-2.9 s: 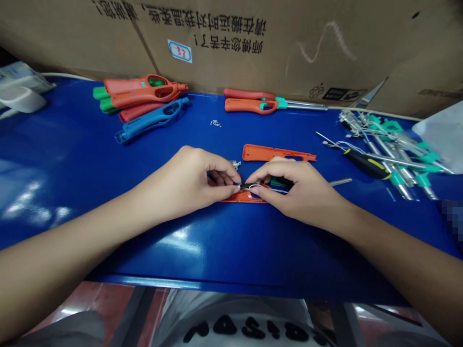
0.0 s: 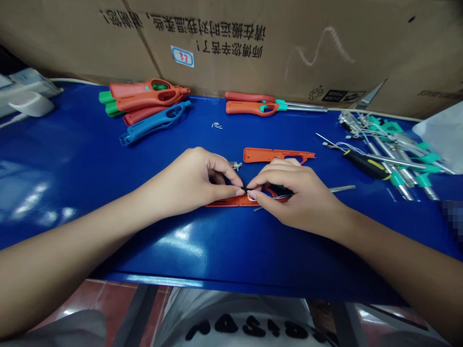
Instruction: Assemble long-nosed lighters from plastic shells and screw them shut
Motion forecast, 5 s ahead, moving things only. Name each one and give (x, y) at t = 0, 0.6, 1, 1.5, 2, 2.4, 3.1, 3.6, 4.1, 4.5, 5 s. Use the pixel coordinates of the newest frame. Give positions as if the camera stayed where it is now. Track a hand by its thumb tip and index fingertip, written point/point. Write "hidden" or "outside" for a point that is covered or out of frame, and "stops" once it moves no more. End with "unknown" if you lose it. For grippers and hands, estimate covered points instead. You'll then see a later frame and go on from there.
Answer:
orange lighter shell half: (240, 201) (241, 197) (242, 199) (243, 197) (244, 201) (245, 202) (250, 202) (251, 201) (248, 198) (245, 195) (243, 195)
metal nozzle tube with wires and black igniter: (281, 197) (278, 193) (277, 195) (281, 196) (259, 198) (257, 199) (296, 189) (297, 196) (297, 197) (291, 196) (288, 196)
left hand: (241, 192)/(243, 191) (240, 189)/(246, 191) (240, 192)/(245, 195) (241, 189)/(244, 195) (244, 194)/(247, 199) (237, 193)/(251, 190) (242, 195)/(249, 198) (243, 194)/(250, 201) (238, 191)/(243, 197) stops
right hand: (252, 192)/(250, 195) (254, 187)/(250, 191) (252, 191)/(250, 194) (260, 194)/(261, 195) (260, 190)/(263, 197) (266, 192)/(265, 200) (302, 175)/(294, 177) (300, 196)/(297, 200) (299, 198)/(297, 203) (293, 198)/(288, 202) (290, 198)/(286, 205)

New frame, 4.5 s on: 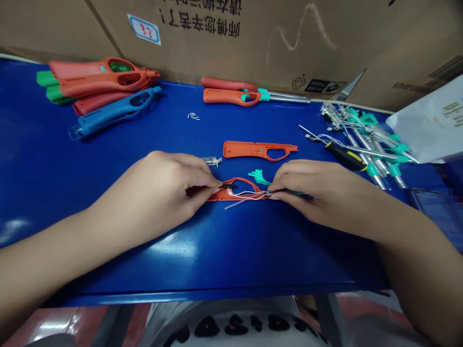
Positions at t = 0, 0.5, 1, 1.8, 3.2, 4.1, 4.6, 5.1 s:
orange lighter shell half: (224, 195) (223, 195) (223, 197) (219, 196) (221, 197) (233, 200) stops
metal nozzle tube with wires and black igniter: (273, 193) (270, 194) (264, 196) (256, 196) (255, 198) (243, 197) stops
left hand: (218, 189)/(223, 194) (218, 188)/(223, 194) (217, 189)/(225, 191) (228, 203)/(234, 200) (225, 199)/(231, 201) stops
right hand: (276, 195)/(272, 199) (272, 195)/(270, 203) (282, 197)/(285, 218) (269, 197)/(262, 204) (257, 201)/(247, 203) (249, 197)/(247, 196) (251, 196)/(248, 197) (252, 196)/(252, 197)

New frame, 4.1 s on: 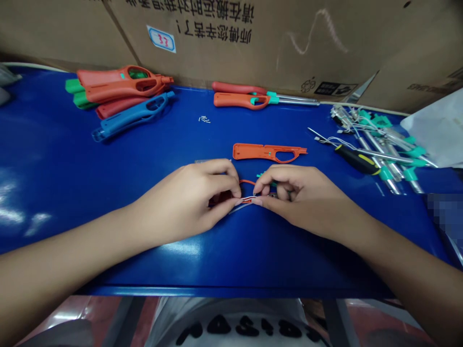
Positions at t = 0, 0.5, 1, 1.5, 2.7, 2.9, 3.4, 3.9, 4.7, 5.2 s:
right hand: (258, 199)/(256, 197) (260, 197)/(257, 198) (261, 197)/(261, 198) (263, 194)/(259, 199) (259, 197)/(267, 194) (259, 194)/(260, 193) (261, 195)/(251, 203) (259, 198)/(245, 204) (257, 196)/(245, 203) (259, 196)/(249, 205)

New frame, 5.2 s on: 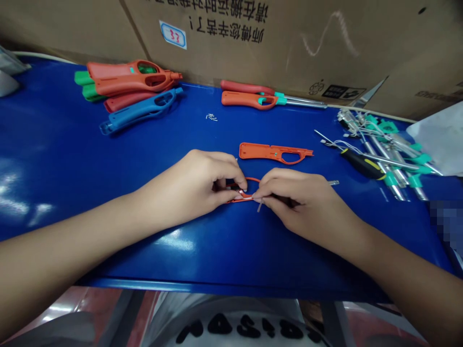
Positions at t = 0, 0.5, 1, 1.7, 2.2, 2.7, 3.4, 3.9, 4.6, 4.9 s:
orange lighter shell half: (240, 199) (241, 199) (235, 196) (230, 194) (230, 196) (230, 198) (234, 200) stops
metal nozzle tube with wires and black igniter: (252, 198) (255, 197) (267, 192) (266, 205) stops
green plastic trigger: (270, 179) (270, 179) (270, 179) (272, 176) (274, 177) (269, 175) (260, 192) (261, 192) (255, 193) (255, 194)
left hand: (240, 194)/(247, 194) (244, 194)/(248, 194) (234, 188)/(241, 184) (235, 185)/(229, 184) (238, 189)/(232, 191) (239, 190)/(232, 192) (242, 190)/(238, 190) (243, 191)/(243, 190) (244, 190)/(246, 194) (243, 190)/(246, 195)
right hand: (265, 195)/(255, 204) (266, 196)/(256, 202) (268, 198)/(258, 193) (277, 180)/(281, 179) (279, 180)/(284, 180) (278, 177)/(278, 180) (275, 195)/(267, 196) (277, 193)/(272, 198) (275, 195)/(267, 201) (272, 197)/(270, 203)

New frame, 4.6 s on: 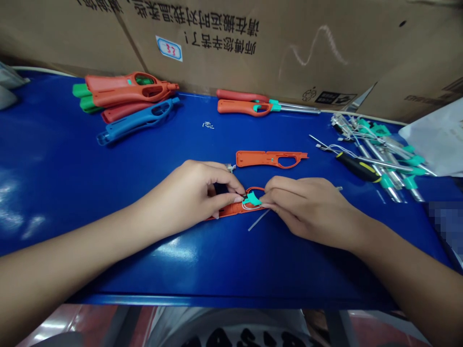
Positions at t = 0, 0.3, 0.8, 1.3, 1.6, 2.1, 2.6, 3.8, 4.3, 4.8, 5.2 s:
orange lighter shell half: (234, 208) (234, 209) (233, 211) (235, 212) (234, 214) (234, 207) (234, 202) (250, 203) stops
green plastic trigger: (253, 200) (252, 200) (251, 201) (253, 202) (253, 203) (253, 198) (255, 198) (262, 195) stops
clear gas tank with valve: (229, 167) (229, 167) (229, 167) (229, 167) (229, 167) (222, 166) (216, 166) (237, 193) stops
left hand: (242, 198)/(244, 201) (240, 198)/(243, 202) (242, 199)/(244, 200) (244, 203)/(246, 202) (241, 202)/(245, 202) (240, 186)/(242, 188) (219, 169)/(218, 166) (248, 200)/(247, 196) stops
right hand: (273, 201)/(265, 207) (270, 203)/(268, 209) (272, 207)/(268, 212) (262, 205)/(266, 213) (258, 203)/(269, 213) (259, 201)/(264, 206) (264, 196)/(261, 197) (271, 195)/(273, 199) (268, 196)/(267, 200) stops

